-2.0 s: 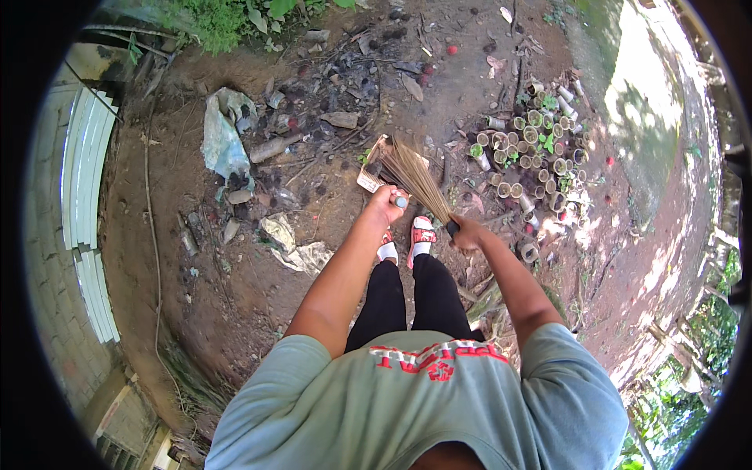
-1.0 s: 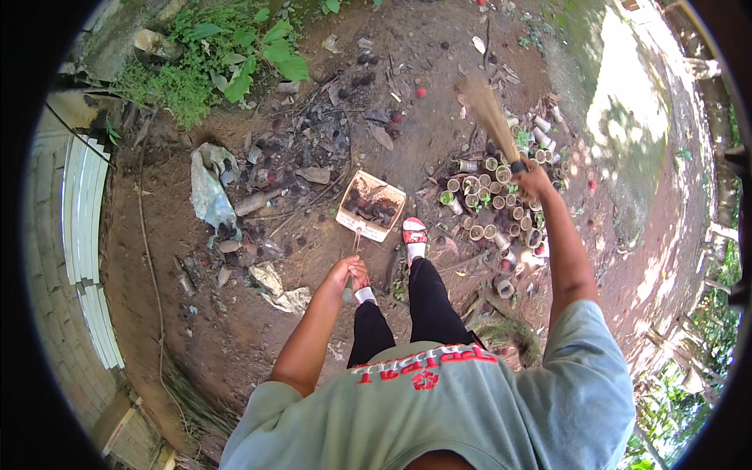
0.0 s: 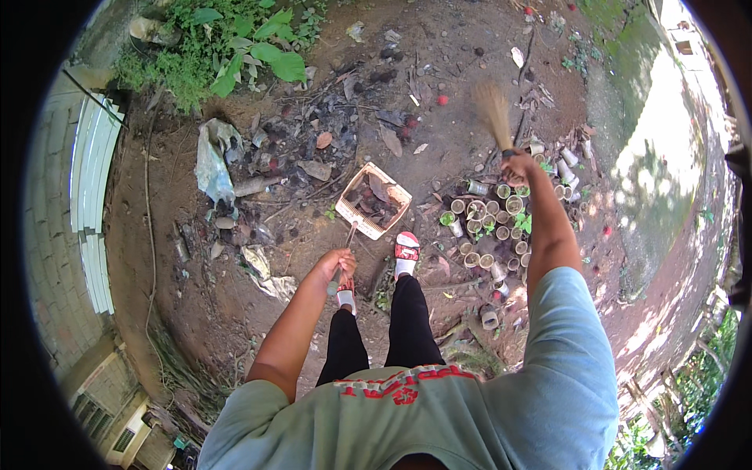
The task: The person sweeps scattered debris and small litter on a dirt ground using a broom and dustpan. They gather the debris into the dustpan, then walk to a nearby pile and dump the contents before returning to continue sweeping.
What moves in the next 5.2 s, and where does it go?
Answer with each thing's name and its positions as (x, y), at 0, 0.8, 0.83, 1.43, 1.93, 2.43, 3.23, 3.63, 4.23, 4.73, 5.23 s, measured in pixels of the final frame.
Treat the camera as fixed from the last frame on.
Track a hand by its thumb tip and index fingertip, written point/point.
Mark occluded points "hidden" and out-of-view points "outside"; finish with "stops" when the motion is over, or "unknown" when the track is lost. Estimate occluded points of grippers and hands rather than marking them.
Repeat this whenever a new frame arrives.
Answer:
stick broom: (498, 122) (477, 177) (478, 173) (478, 147) (428, 173) (457, 132) (428, 160) (365, 258) (363, 208) (448, 133) (431, 151)
long-handled dustpan: (372, 203) (368, 211) (368, 211) (366, 206) (364, 208) (353, 217) (351, 216) (344, 222) (333, 240) stops
dry leaves and debris: (374, 200) (371, 209) (371, 209) (369, 201) (365, 204) (355, 212) (352, 211) (352, 209) (334, 234) (338, 233) (339, 231)
left hand: (350, 249)/(349, 254) (348, 249)/(342, 253) (349, 248)/(342, 254) (350, 241)/(343, 248) (351, 239)/(346, 243) (338, 260)/(335, 265) (342, 242)/(343, 240) (335, 263)/(333, 268) (325, 272)/(325, 274) stops
right hand: (505, 168)/(505, 158) (510, 243)/(513, 221) (516, 241)/(518, 220) (522, 215)/(523, 181) (449, 233)/(452, 208) (483, 198)/(482, 162) (447, 226)/(446, 198) (406, 328)/(411, 292) (395, 265)/(398, 237) (479, 196)/(477, 174) (481, 195)/(480, 164)

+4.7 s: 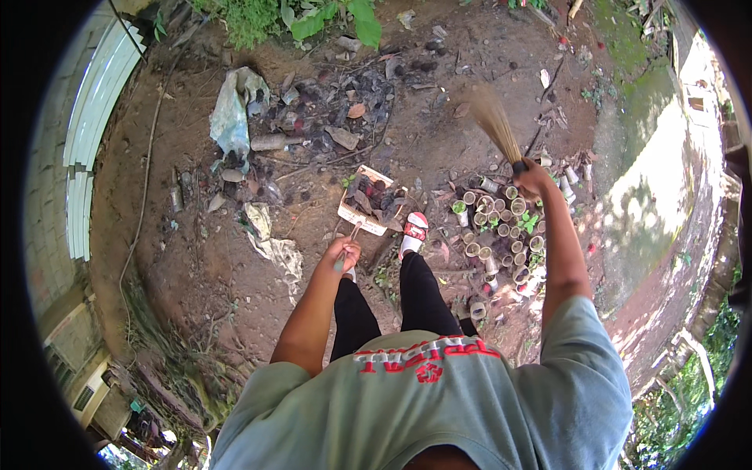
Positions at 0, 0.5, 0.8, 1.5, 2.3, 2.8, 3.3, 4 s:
stick broom: (498, 129) (485, 139) (476, 51) (438, 44) (428, 120) (469, 139) (402, 236) (410, 237)
long-handled dustpan: (371, 202) (373, 200) (372, 197) (369, 191) (367, 195) (367, 199) (353, 213) (332, 228)
dry leaves and debris: (375, 197) (376, 195) (375, 191) (371, 187) (369, 191) (372, 195) (351, 206) (337, 224)
left hand: (350, 236)/(351, 238) (355, 236)/(352, 240) (356, 235)/(354, 240) (358, 215)/(358, 216) (355, 215)/(364, 215) (362, 218)/(360, 220) (352, 241)/(346, 244) (328, 258)/(321, 262)
right hand: (515, 186)/(514, 168) (522, 184)/(522, 160) (486, 88)/(492, 83) (476, 77)/(469, 62) (467, 160)/(460, 147) (496, 201)/(495, 175) (440, 310)/(444, 275) (402, 286)/(414, 266)

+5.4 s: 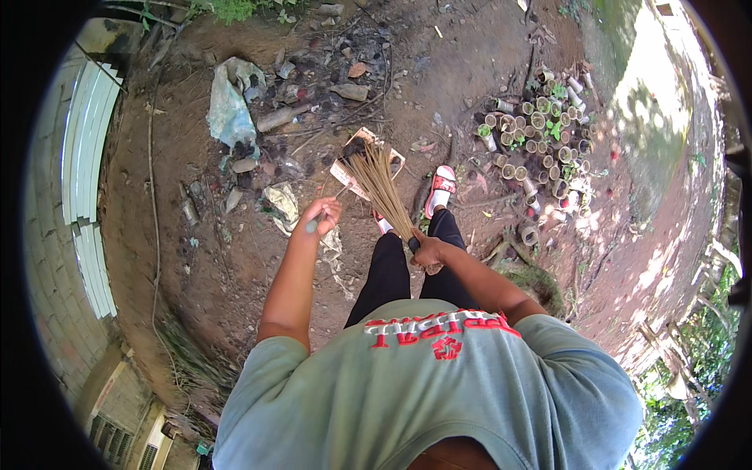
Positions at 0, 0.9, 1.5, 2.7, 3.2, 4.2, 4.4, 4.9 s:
stick broom: (387, 195) (383, 198) (366, 204) (330, 190) (345, 276) (338, 264) (331, 204) (322, 273)
long-handled dustpan: (363, 168) (329, 188) (319, 198) (303, 231) (310, 251) (296, 261) stops
dry leaves and debris: (356, 153) (335, 181) (323, 189) (303, 224) (304, 240) (296, 256) (298, 258) (293, 262)
left hand: (334, 198)/(331, 202) (302, 226)/(306, 230) (296, 251)/(302, 254) (295, 271)/(294, 274) (302, 267)/(301, 269) (293, 294)/(294, 299) (300, 295)/(302, 300) (296, 302)/(296, 308)
right hand: (415, 261)/(416, 226) (407, 252)/(411, 223) (391, 251)/(394, 224) (358, 237)/(362, 220) (403, 315)/(397, 284) (379, 318)/(379, 286) (363, 261)/(363, 227) (372, 326)/(366, 292)

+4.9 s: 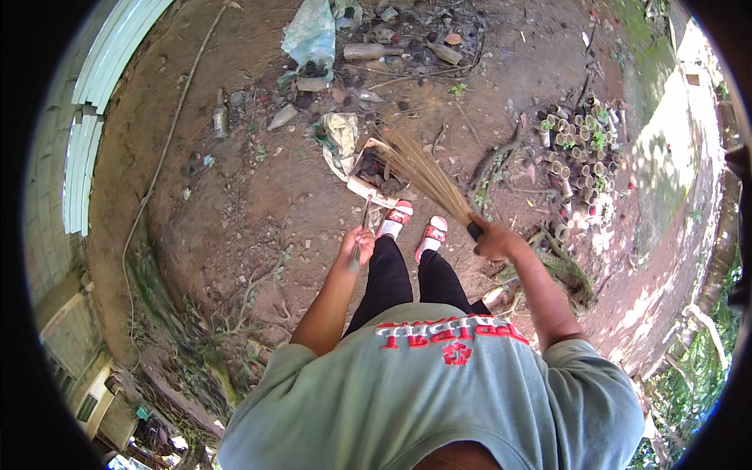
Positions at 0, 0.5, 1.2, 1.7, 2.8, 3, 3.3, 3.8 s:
stick broom: (429, 180) (397, 154) (401, 195) (405, 95) (399, 173) (428, 157) (406, 169) (368, 136)
long-handled dustpan: (377, 175) (370, 185) (358, 185) (360, 185) (357, 191) stops
dry leaves and debris: (378, 170) (371, 178) (361, 179) (361, 178) (359, 186) stops
left hand: (361, 223)/(361, 229) (355, 214)/(354, 217) (344, 223)/(343, 228) (342, 236)/(346, 240) (334, 242)/(339, 247) (326, 247)/(331, 251) (329, 245)/(336, 249) (334, 252)/(342, 253)
right hand: (478, 248)/(474, 212) (448, 198)/(432, 175) (430, 254)/(428, 224) (455, 142)/(445, 116) (473, 217)/(450, 183) (496, 212)/(479, 174) (412, 226)/(416, 202) (419, 186)/(408, 155)

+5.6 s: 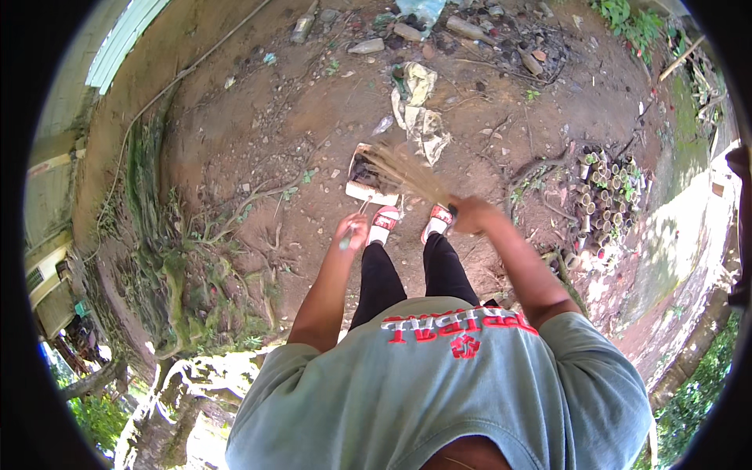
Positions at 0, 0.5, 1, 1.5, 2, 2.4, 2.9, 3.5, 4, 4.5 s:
stick broom: (414, 179) (389, 158) (401, 215) (462, 285) (443, 393) (422, 430) (416, 441) (403, 451) (399, 461) (400, 466)
long-handled dustpan: (375, 176) (355, 172) (369, 189) (469, 253) (460, 389) (442, 433) (437, 446) (420, 454) (411, 464) (413, 469)
dry leaves and debris: (371, 173) (353, 166) (362, 179) (472, 245) (467, 387) (448, 433) (442, 447) (423, 455) (414, 464) (414, 469)
left hand: (360, 212)/(356, 216) (363, 197)/(360, 202) (355, 245)/(344, 247) (405, 275)/(396, 270) (432, 377)/(430, 375) (432, 422)/(434, 421) (435, 438)/(438, 438) (421, 450)/(424, 450) (413, 460)/(416, 460) (413, 466)/(416, 466)
right hand: (463, 224)/(453, 195) (417, 216)/(419, 187) (414, 294)/(425, 253) (414, 348)/(440, 319) (396, 407)/(418, 399) (383, 431)/(397, 429) (385, 442)/(393, 440) (382, 452)/(387, 449) (379, 460)/(384, 457) (384, 466)/(389, 463)

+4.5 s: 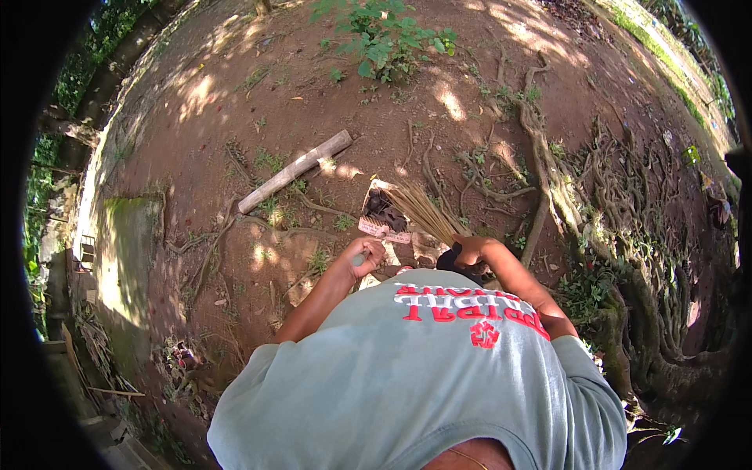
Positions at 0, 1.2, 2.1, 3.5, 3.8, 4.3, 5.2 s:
stick broom: (428, 215) (492, 42) outside outside outside outside outside
long-handled dustpan: (387, 213) (469, 29) outside outside outside outside outside
dry leaves and debris: (384, 208) (468, 27) outside outside outside outside hidden
left hand: (377, 239)/(366, 241) (465, 36)/(461, 35) outside outside outside outside outside
right hand: (461, 265)/(455, 234) (513, 61)/(512, 58) (510, 4)/(508, 3) outside outside outside outside

